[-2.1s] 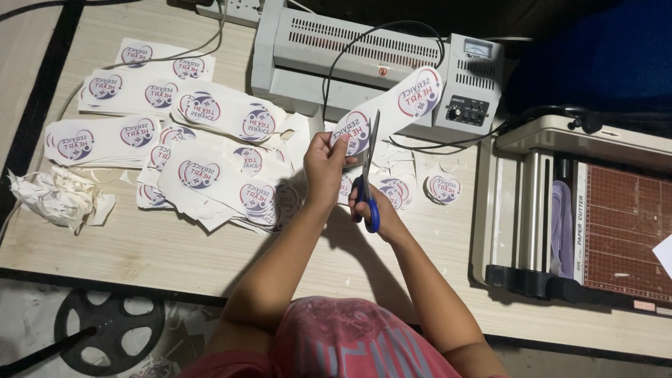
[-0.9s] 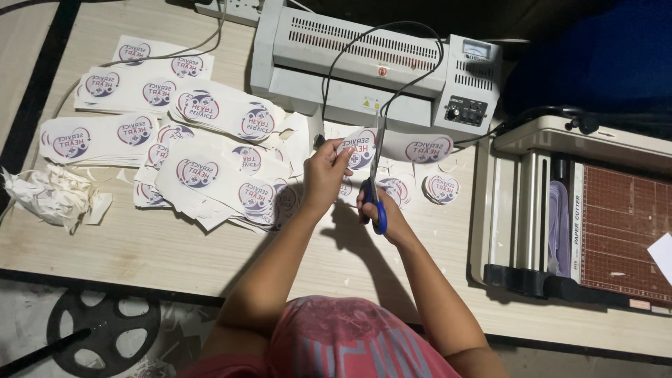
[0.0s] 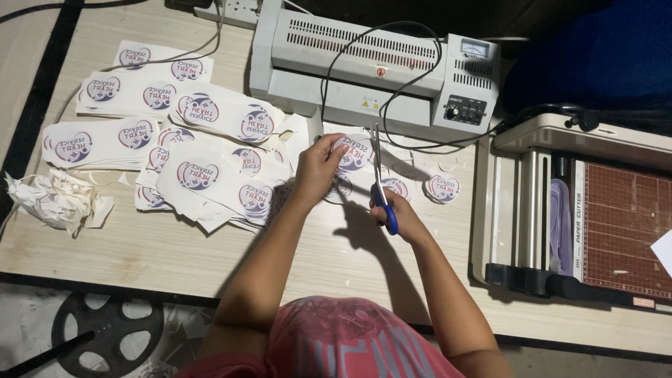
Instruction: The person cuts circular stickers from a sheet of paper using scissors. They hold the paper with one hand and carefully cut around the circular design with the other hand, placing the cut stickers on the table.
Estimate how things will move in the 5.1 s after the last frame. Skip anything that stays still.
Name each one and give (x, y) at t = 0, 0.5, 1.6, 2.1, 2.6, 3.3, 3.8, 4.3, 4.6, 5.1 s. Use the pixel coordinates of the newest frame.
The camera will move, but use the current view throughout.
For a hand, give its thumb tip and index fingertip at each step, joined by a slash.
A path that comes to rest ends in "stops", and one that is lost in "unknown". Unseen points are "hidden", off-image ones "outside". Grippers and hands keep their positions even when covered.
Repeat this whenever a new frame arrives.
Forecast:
blue-handled scissors: (380, 189) (380, 190) (379, 195) (378, 195) (378, 195) (376, 191) (375, 189) (380, 186) (402, 178) (424, 200)
round heart-logo sticker: (354, 152) (352, 151) (351, 147) (353, 151) (353, 151) (362, 157) (361, 160) (354, 162) (364, 191) (396, 193)
round heart-logo sticker: (412, 171) hidden hidden hidden hidden hidden hidden (365, 132) (360, 140) (360, 140)
left hand: (347, 148)/(347, 138) (345, 144)/(344, 131) (346, 148)/(342, 125) (349, 152)/(348, 129) (347, 147)/(342, 131) (357, 155)/(353, 140) (356, 157)/(353, 142) (348, 154)/(347, 135) (363, 178)/(367, 159) (382, 197)/(379, 194)
right hand: (372, 211)/(372, 205) (375, 214)/(372, 206) (373, 222)/(373, 215) (373, 220)/(372, 214) (371, 224)/(373, 217) (384, 217)/(363, 217) (381, 215)/(363, 216) (378, 208)/(367, 208) (374, 197)/(380, 189) (397, 212)/(401, 205)

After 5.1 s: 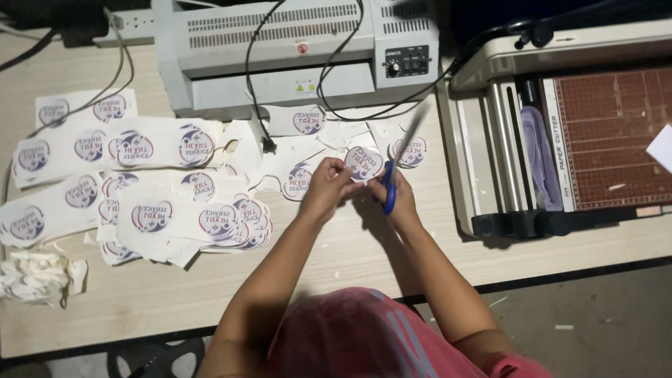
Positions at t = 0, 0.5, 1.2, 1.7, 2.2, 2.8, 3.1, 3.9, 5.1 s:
blue-handled scissors: (396, 163) (414, 141) (368, 167) (364, 170) (387, 157) (431, 134) (430, 133) (297, 136) (316, 122)
round heart-logo sticker: (363, 164) (380, 152) (360, 113) (341, 119) (355, 156) (412, 137) (408, 132) (389, 160) (389, 160)
round heart-logo sticker: (309, 120) (309, 120) (309, 120) (309, 120) (309, 120) (309, 120) (309, 120) hidden (308, 143)
left hand: (351, 170)/(347, 167) (367, 167)/(367, 158) (348, 130)/(347, 133) (336, 132)/(334, 135) (348, 157)/(347, 155) (411, 161)/(410, 135) (405, 163)/(410, 138) (321, 199)/(313, 185) (305, 150)/(283, 132)
right hand: (370, 183)/(373, 174) (386, 164)/(393, 157) (370, 198)/(352, 187) (360, 197)/(356, 190) (367, 176)/(373, 164) (423, 152)/(435, 144) (424, 156)/(435, 142) (312, 143)/(308, 129) (318, 134)/(312, 123)

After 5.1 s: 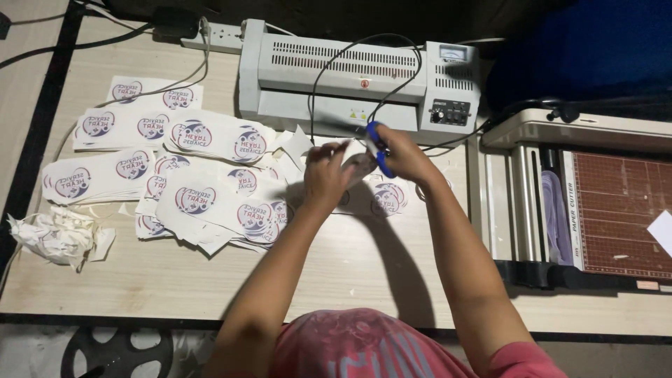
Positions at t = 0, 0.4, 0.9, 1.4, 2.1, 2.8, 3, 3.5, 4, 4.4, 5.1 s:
blue-handled scissors: (374, 143) (400, 173) (354, 194) (356, 194) (363, 190) (370, 190) (370, 190) (374, 191) (377, 193) (376, 182) (369, 172)
round heart-logo sticker: (358, 163) (316, 146) (335, 147) (339, 148) (344, 150) (348, 150) (345, 149) (346, 153) (342, 154) (342, 177) (332, 161)
left hand: (354, 168)/(339, 149) (319, 158)/(316, 154) (335, 161)/(335, 157) (340, 164)/(339, 159) (341, 165)/(339, 164) (341, 163)/(343, 166) (338, 161)/(341, 162) (339, 161)/(343, 165) (332, 158)/(338, 157) (333, 172)/(334, 156) (332, 164)/(335, 156)
right hand: (373, 154)/(371, 143) (376, 191)/(385, 179) (354, 224)/(340, 206) (352, 221)/(344, 211) (351, 215)/(352, 207) (356, 214)/(359, 207) (356, 214)/(361, 208) (363, 214)/(367, 207) (363, 217)/(373, 211) (369, 204)/(365, 194) (350, 188)/(350, 182)

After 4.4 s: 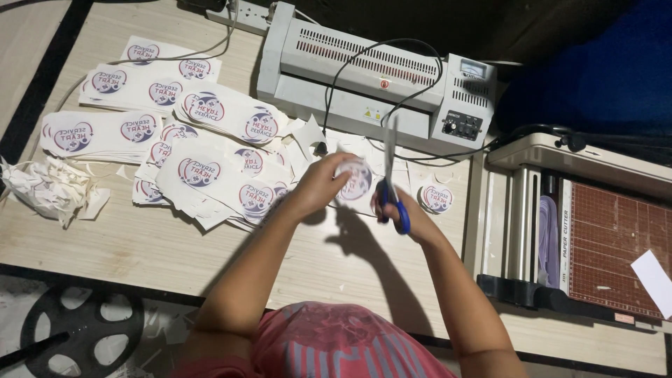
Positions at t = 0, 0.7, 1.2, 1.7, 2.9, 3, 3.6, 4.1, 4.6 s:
blue-handled scissors: (390, 187) (383, 176) (361, 196) (363, 194) (374, 193) (375, 194) (378, 195) (380, 195) (377, 201)
round heart-logo sticker: (353, 178) (345, 162) (342, 152) (345, 151) stops
left hand: (348, 171)/(351, 157) (348, 164)/(351, 157) (343, 155)/(343, 146) (345, 152)/(346, 145) (348, 144)/(349, 139) (351, 149)/(353, 144) (349, 148)/(351, 143) (349, 148)/(352, 147) (344, 141)/(346, 142)
right hand: (381, 207)/(375, 197) (363, 189)/(362, 184) (359, 230)/(344, 211) (356, 222)/(350, 215) (364, 218)/(366, 212) (370, 221)/(366, 211) (365, 218)/(370, 214) (372, 219)/(372, 214) (367, 228)/(372, 219)

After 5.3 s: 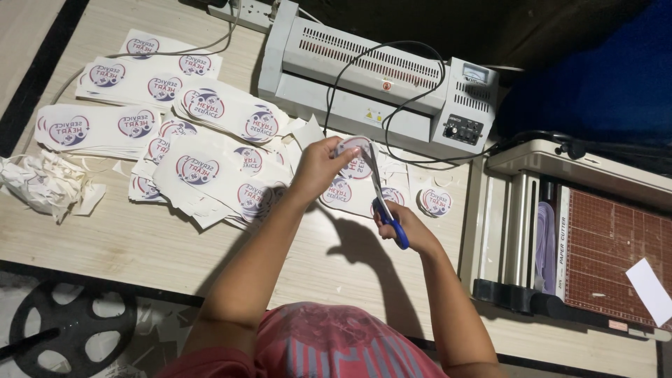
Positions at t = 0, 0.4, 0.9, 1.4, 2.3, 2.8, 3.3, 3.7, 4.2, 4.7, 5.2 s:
blue-handled scissors: (381, 202) (379, 197) (380, 195) (385, 198) (457, 201) (448, 212) (373, 208) (381, 207) (390, 209) (381, 218) (410, 182)
round heart-logo sticker: (355, 159) (365, 162) (369, 168) (365, 167) (444, 205) stops
paper strip with two logos: (362, 196) (362, 196) (362, 196) (362, 196) (362, 196) (362, 196) (360, 208) (362, 202) (363, 202) (356, 220) (359, 160)
left hand: (357, 150)/(355, 155) (366, 157)/(365, 162) (369, 163)/(365, 169) (365, 163)/(363, 167) (430, 218)/(430, 197) (402, 210)/(403, 193) (337, 212)/(334, 195) (330, 206)/(330, 185) (331, 187)/(329, 185) (376, 192)/(383, 189) (335, 153)/(335, 152)
right hand: (377, 234)/(378, 220) (383, 228)/(370, 222) (390, 227)/(366, 222) (375, 225)/(381, 219) (450, 216)/(458, 212) (441, 225)/(456, 215) (365, 224)/(385, 202) (371, 225)/(386, 202) (395, 213)/(398, 204) (397, 209)/(397, 205) (389, 191)/(392, 186)

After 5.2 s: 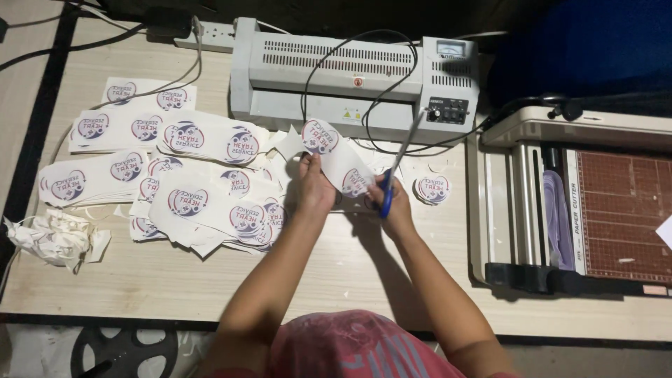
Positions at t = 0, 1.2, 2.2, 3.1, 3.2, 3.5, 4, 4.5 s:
blue-handled scissors: (393, 173) (424, 168) (351, 200) (355, 202) (357, 202) stops
paper strip with two logos: (338, 160) (342, 129) (352, 122) (355, 124) (356, 125) (358, 134) (367, 147) (367, 167)
left hand: (315, 155)/(316, 154) (308, 160)/(312, 165) (321, 165)/(325, 165) (321, 163)/(325, 161) (320, 161)/(325, 161) (319, 161)/(325, 159) (326, 163)/(330, 161) (328, 165)/(329, 165)
right hand: (372, 186)/(376, 180) (400, 185)/(399, 181) (356, 234)/(336, 217) (345, 229)/(347, 221) (347, 230)/(350, 223) (351, 230)/(357, 222) (355, 227)/(359, 221) (360, 233)/(356, 223)

